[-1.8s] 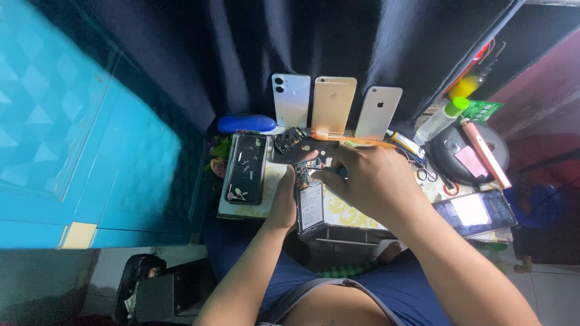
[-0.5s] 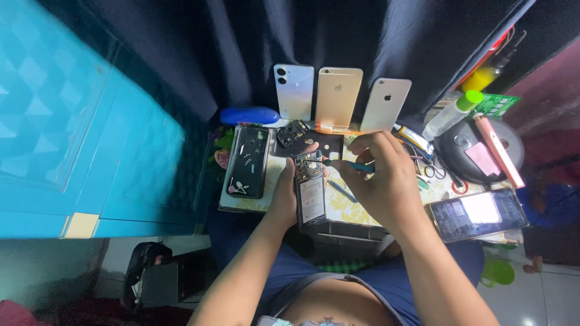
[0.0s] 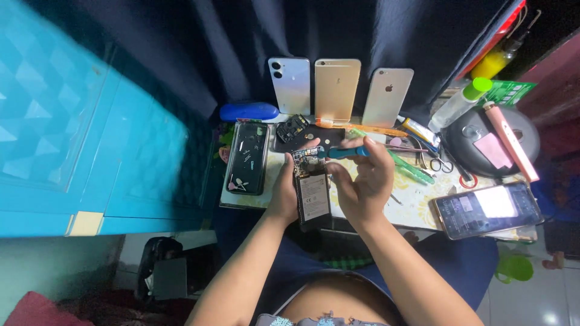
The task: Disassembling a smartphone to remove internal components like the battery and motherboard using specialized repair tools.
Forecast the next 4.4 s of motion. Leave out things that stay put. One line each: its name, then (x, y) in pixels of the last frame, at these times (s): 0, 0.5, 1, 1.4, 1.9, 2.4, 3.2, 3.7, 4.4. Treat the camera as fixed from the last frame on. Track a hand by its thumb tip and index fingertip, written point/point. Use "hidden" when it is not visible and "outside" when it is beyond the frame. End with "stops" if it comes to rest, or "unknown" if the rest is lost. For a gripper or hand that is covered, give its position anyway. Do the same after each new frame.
opened smartphone with exposed battery and motherboard: (313, 188) (316, 189) (314, 191) (313, 190) (311, 188) (304, 187) (305, 185) (306, 186) (419, 200)
blue precision screwdriver: (344, 152) (337, 148) (335, 152) (331, 147) (339, 158) (342, 143) (328, 141) (354, 144) (485, 192)
left hand: (285, 153)/(317, 139) (291, 152)/(326, 139) (290, 152)/(324, 141) (286, 154)/(320, 143) (282, 153)/(319, 141) (277, 156)/(308, 140) (272, 151)/(304, 136) (274, 151)/(308, 138) (404, 159)/(434, 157)
right hand: (333, 162)/(372, 137) (339, 156)/(364, 135) (334, 159)/(358, 142) (331, 154)/(354, 132) (339, 164)/(340, 148) (350, 147)/(339, 131) (333, 153)/(339, 144) (355, 161)/(354, 137) (496, 212)/(489, 199)

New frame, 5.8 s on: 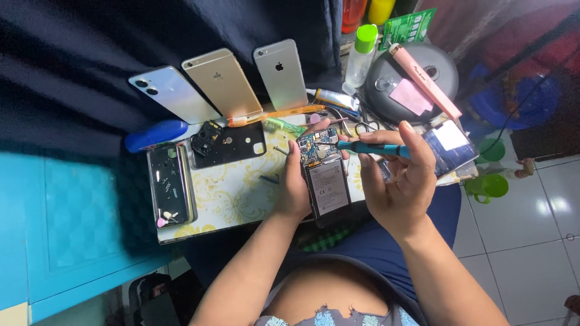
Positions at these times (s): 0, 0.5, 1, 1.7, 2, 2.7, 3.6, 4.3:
blue precision screwdriver: (364, 148) (352, 152) (347, 157) (331, 164) (332, 169) (330, 169) (322, 171) (320, 169)
left hand: (292, 141)/(326, 124) (284, 135)/(316, 110) (283, 138)/(314, 110) (282, 138)/(315, 113) (282, 138)/(317, 114) (284, 141)/(318, 117) stops
right hand: (366, 156)/(403, 129) (352, 161)/(392, 123) (342, 165)/(377, 124) (335, 165)/(346, 146) (339, 170)/(355, 150) (347, 176)/(351, 166) (334, 179)/(340, 172) (322, 174)/(337, 155)

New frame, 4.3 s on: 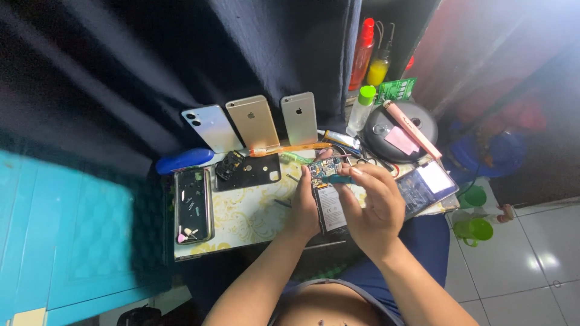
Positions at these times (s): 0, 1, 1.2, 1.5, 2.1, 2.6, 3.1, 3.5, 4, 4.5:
opened smartphone with exposed battery and motherboard: (330, 196) (248, 203) (239, 205) (235, 208) (236, 209) (238, 209) (239, 210) (241, 210) (251, 221) (246, 231)
blue precision screwdriver: (339, 179) (284, 174) (259, 186) (270, 167) hidden hidden (379, 189) (405, 188) (440, 188) (481, 187)
dark blue pry tool: (284, 203) (284, 203) (284, 203) (284, 203) (284, 203) (284, 203) (308, 166) (310, 161) stops
translucent green toothbrush: (299, 159) (299, 159) (299, 159) (299, 159) (299, 159) (299, 159) (315, 156) (336, 150) stops
black smartphone with lit screen: (419, 189) (419, 189) (419, 189) (419, 189) (419, 189) (419, 189) (419, 189) (419, 189) (403, 195) (404, 197)
left hand: (301, 165)/(329, 149) (203, 188)/(226, 162) (191, 193)/(216, 165) (190, 194)/(216, 165) (193, 195)/(218, 168) (196, 192)/(222, 167) (196, 193)/(223, 169) (200, 192)/(227, 167) (212, 198)/(240, 175) (209, 206)/(238, 183)
right hand: (340, 185)/(353, 167) (285, 179)/(289, 174) (263, 198)/(254, 175) (269, 178)/(260, 163) (261, 175)/(268, 170) (293, 215)/(305, 194) (319, 176)/(325, 179) (341, 190)/(342, 166) (414, 225)/(384, 177) (413, 223)/(388, 177)

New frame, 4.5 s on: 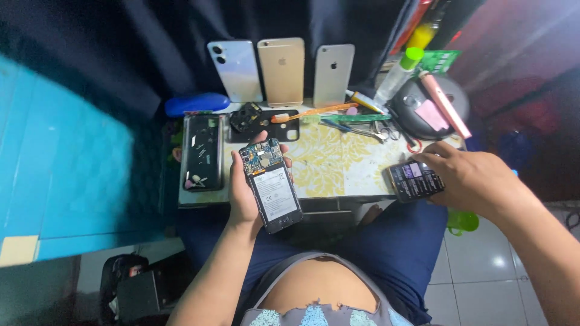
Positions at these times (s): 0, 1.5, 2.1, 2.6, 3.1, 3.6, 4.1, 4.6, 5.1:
opened smartphone with exposed battery and motherboard: (270, 185) (344, 150) (346, 150) (351, 153) stops
blue precision screwdriver: (513, 173) (357, 283) (413, 161) (413, 125) (401, 134) (389, 136) (396, 135) (393, 137) (381, 137)
black smartphone with lit screen: (424, 176) (457, 165) stops
left hand: (234, 153)/(267, 134) (325, 110)/(356, 105) (328, 111)/(355, 102) (335, 113)/(363, 108) (336, 111)/(364, 105) (333, 112)/(361, 106) (336, 110)/(366, 105) (332, 113)/(364, 108) (330, 111)/(363, 109)
right hand: (432, 201)/(414, 153) (366, 259)/(345, 257) (411, 168)/(416, 156) (408, 132)/(470, 99) (391, 139)/(425, 119) (395, 140)/(408, 126) (392, 144)/(420, 115) (395, 147)/(419, 118) (386, 145)/(408, 118)

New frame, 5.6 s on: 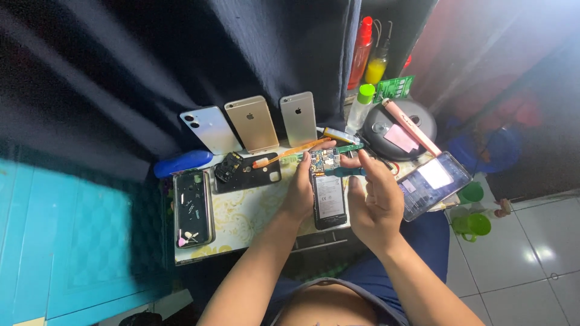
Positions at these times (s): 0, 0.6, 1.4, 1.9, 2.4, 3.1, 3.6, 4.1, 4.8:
opened smartphone with exposed battery and motherboard: (328, 188) (327, 186) (324, 190) (320, 210) (328, 176) (323, 158) (326, 181) stops
blue precision screwdriver: (344, 172) (334, 173) (328, 180) hidden hidden hidden (372, 167) stops
left hand: (305, 152)/(334, 141) (303, 153)/(332, 141) (301, 157)/(331, 147) (313, 156)/(326, 143) (303, 147)/(330, 136) (296, 144)/(323, 134) (302, 146)/(328, 135) stops
right hand: (352, 179)/(362, 152) (347, 176)/(350, 174) (329, 185)/(332, 176) (297, 174)/(301, 171) (256, 175)/(252, 180) (288, 190)/(286, 185) (368, 169)/(365, 155) (361, 167)/(363, 161) (362, 166)/(363, 159)

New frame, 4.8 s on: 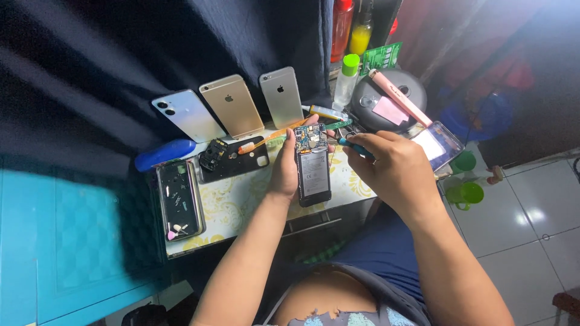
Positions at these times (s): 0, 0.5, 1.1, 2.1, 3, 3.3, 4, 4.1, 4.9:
blue precision screwdriver: (355, 148) (355, 147) (355, 145) (341, 130) (352, 133) (353, 132) (353, 133) (356, 133) (358, 135)
right hand: (350, 147)/(351, 140) (350, 147)/(351, 140) (350, 146)/(352, 136) (339, 144)/(341, 121) (334, 141)/(342, 121) (340, 137)/(355, 130) (342, 141)/(345, 128) (343, 131)/(353, 131) (351, 141)/(349, 130)

